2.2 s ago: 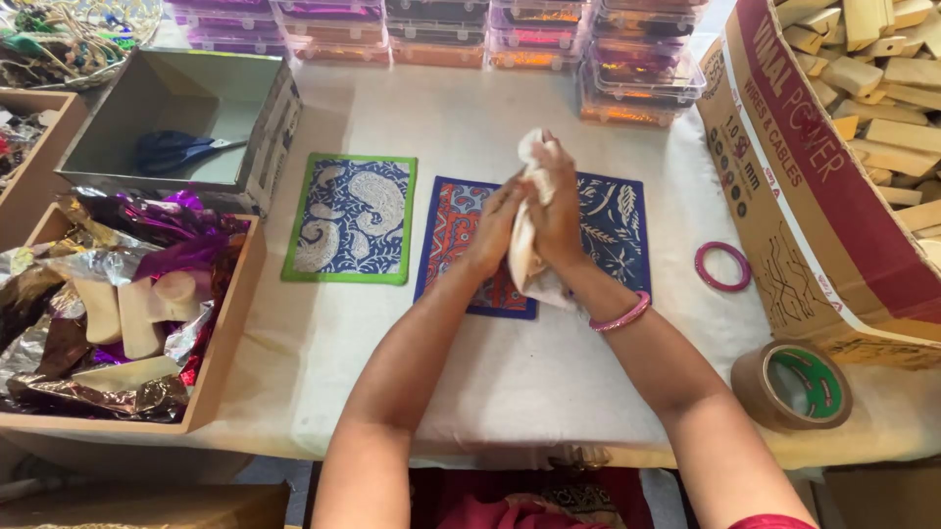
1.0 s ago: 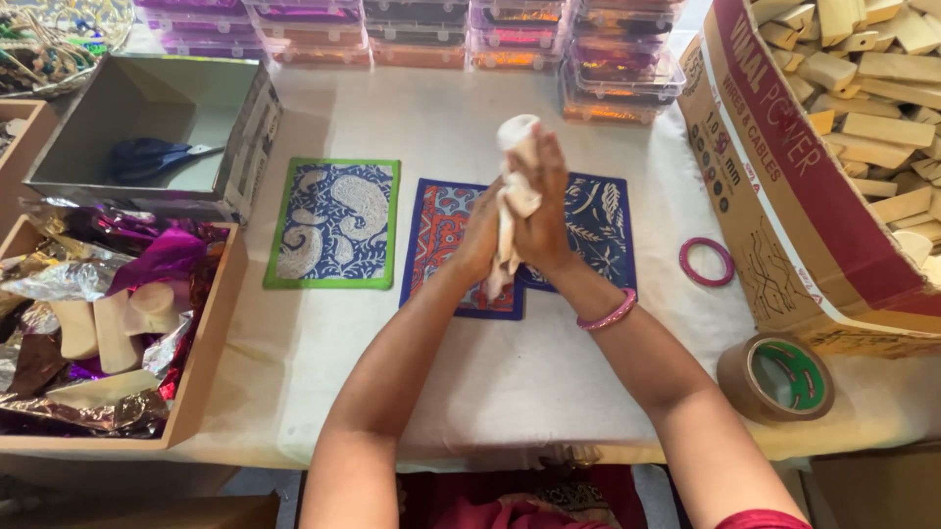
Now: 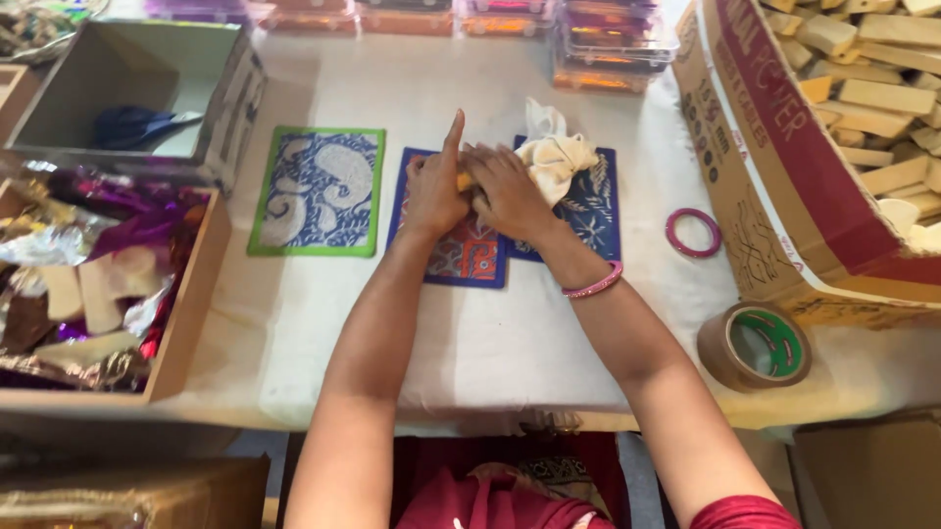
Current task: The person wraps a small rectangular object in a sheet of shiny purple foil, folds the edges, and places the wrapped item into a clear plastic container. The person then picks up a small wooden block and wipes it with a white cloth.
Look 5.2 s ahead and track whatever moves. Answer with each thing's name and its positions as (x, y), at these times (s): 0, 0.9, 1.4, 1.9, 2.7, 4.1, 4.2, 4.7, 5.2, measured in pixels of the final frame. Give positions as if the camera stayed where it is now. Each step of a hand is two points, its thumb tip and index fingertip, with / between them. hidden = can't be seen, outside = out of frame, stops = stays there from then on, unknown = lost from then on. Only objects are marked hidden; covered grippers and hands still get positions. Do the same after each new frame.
small rectangular wooden block: (465, 181) (438, 183) (432, 178) (432, 178) (432, 178) (497, 122) (517, 104) (491, 126) (501, 147)
shiny purple and silver foil sheet: (147, 228) (147, 228) (147, 228) (147, 228) (153, 168) (430, 88) (455, 136) (445, 176) (444, 189)
left hand: (470, 192)/(456, 114) (116, 283)/(64, 272) (140, 288)/(106, 250) (155, 286)/(104, 241) (140, 273)/(95, 236) (450, 129)/(452, 122) (455, 121)/(459, 116) (408, 188)/(410, 162) (391, 173)/(370, 107)
right hand: (481, 195)/(466, 149) (467, 180)/(462, 145) (371, 312)/(359, 305) (310, 301)/(288, 291) (228, 103)/(220, 102) (481, 146)/(504, 125) (521, 133)/(531, 127) (482, 165)/(494, 120) (504, 163)/(508, 142)

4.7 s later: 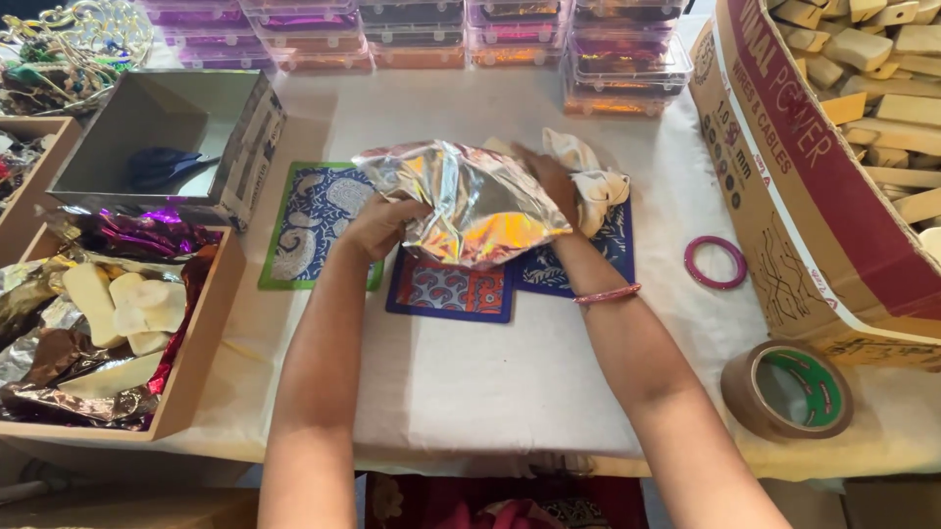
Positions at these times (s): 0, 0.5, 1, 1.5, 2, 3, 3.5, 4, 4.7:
small rectangular wooden block: (504, 150) (514, 170) (545, 133) (454, 232) (466, 228) (468, 215) (474, 234) stops
shiny purple and silver foil sheet: (463, 198) (462, 211) (473, 217) (453, 206) (466, 203) (482, 184) (483, 205) (478, 202) (476, 199)
left hand: (426, 211)/(429, 186) (411, 197)/(390, 136) (430, 201)/(428, 149) (443, 191)/(428, 160) (470, 248)/(476, 213) (470, 238)/(472, 200) (472, 249)/(485, 217) (481, 254)/(491, 216) (465, 252)/(479, 217)
right hand: (499, 187)/(510, 142) (521, 184)/(524, 164) (530, 165)/(556, 155) (472, 232)/(486, 209) (502, 187)/(507, 186) (486, 265)/(487, 254) (512, 198)/(518, 176) (523, 190)/(520, 174) (485, 273)/(481, 200)

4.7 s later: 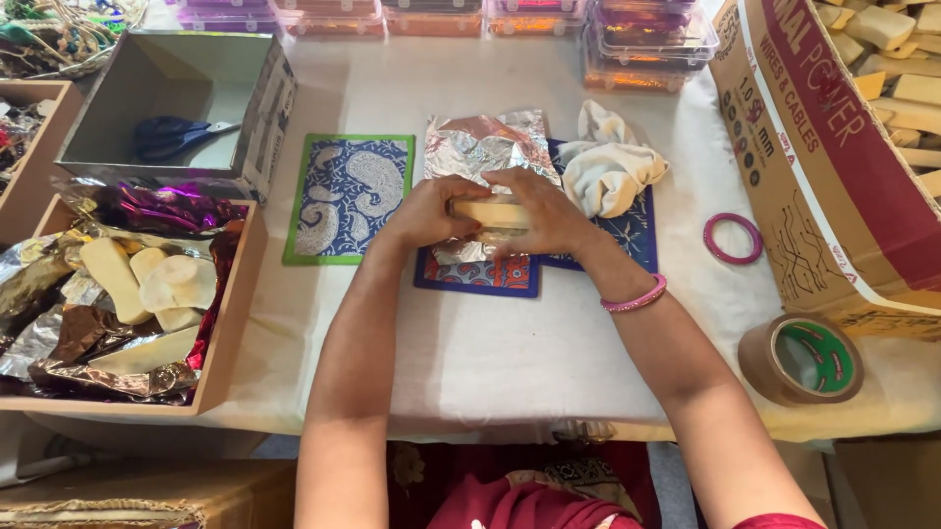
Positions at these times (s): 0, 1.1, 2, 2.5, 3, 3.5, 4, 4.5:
left hand: (473, 231)/(486, 195) (487, 226)/(501, 197) (501, 252)/(503, 214) (497, 201)/(496, 195) (490, 200)/(486, 195) (484, 195)/(484, 192) (465, 217)/(462, 172) (479, 226)/(475, 191)
right hand: (493, 252)/(491, 178) (526, 244)/(506, 228) (519, 225)/(514, 210) (522, 216)/(526, 195) (522, 181)/(520, 173) (484, 236)/(480, 215) (491, 216)/(492, 189) (488, 214)/(488, 186)

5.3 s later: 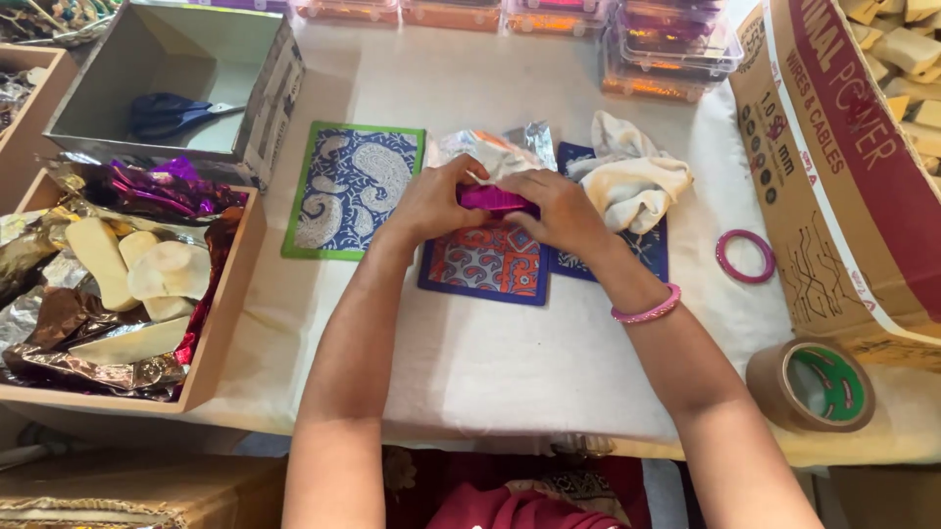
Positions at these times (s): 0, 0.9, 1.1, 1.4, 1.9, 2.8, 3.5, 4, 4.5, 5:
left hand: (483, 216)/(482, 177) (497, 189)/(494, 180) (493, 190)/(493, 182) (492, 189)/(491, 184) (493, 189)/(490, 183) (491, 202)/(479, 183) (484, 187)/(485, 160) (483, 175)/(481, 168) stops
right hand: (506, 221)/(503, 183) (509, 178)/(507, 156) (527, 152)/(558, 118) (537, 141)/(536, 135) (509, 198)/(511, 177) (514, 197)/(517, 156) (512, 196)/(505, 153) (514, 193)/(513, 161) (525, 164)/(539, 143) (501, 189)/(522, 174)

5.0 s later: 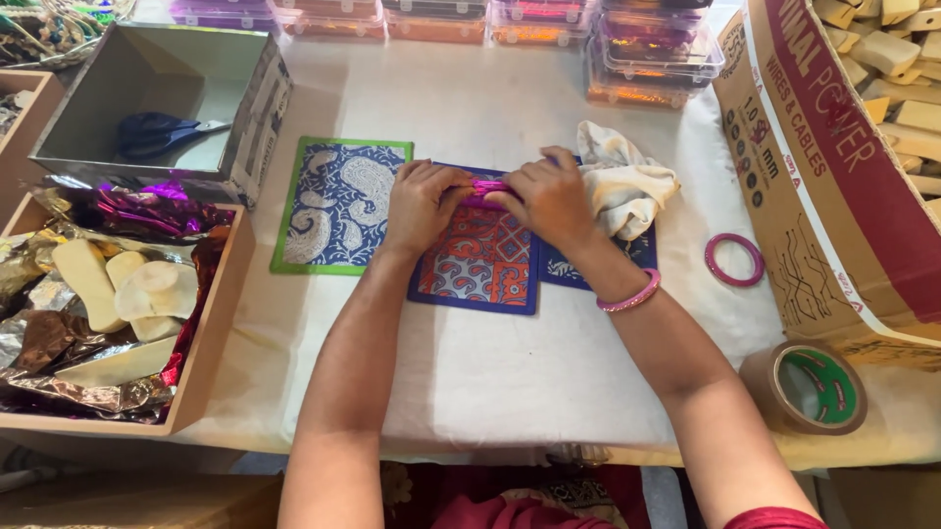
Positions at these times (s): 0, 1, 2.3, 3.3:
right hand: (488, 200)/(508, 184) (491, 201)/(483, 176) (493, 202)/(493, 171) (494, 203)/(502, 181)

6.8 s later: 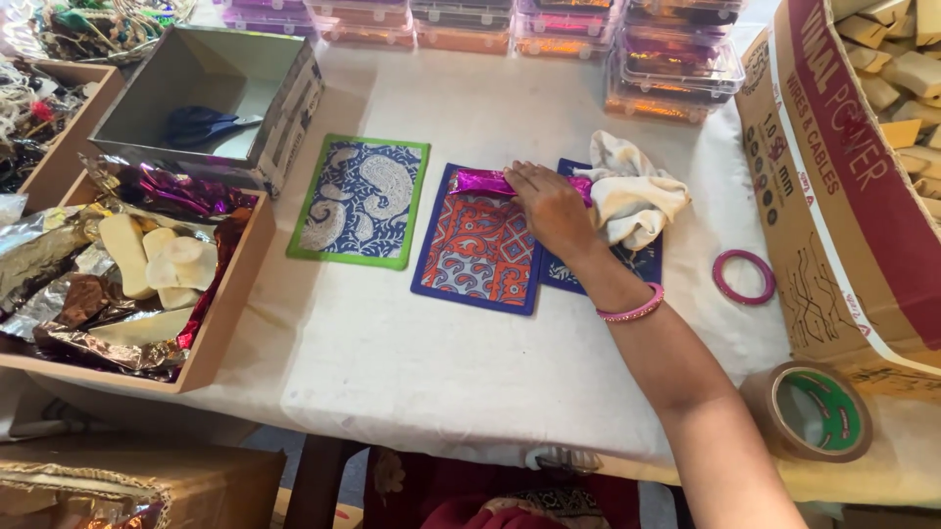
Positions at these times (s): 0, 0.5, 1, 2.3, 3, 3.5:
shiny purple and silver foil sheet: (512, 185) (509, 188) (554, 129) (478, 182) (516, 214) (515, 189)
clear plastic hinged container: hidden hidden (408, 171) (478, 186) (464, 194) (530, 198)
right hand: (517, 198)/(508, 171) (514, 199)/(504, 174) (553, 157)/(573, 124) (512, 200)/(508, 164) (537, 219)/(519, 195) (539, 199)/(531, 164)

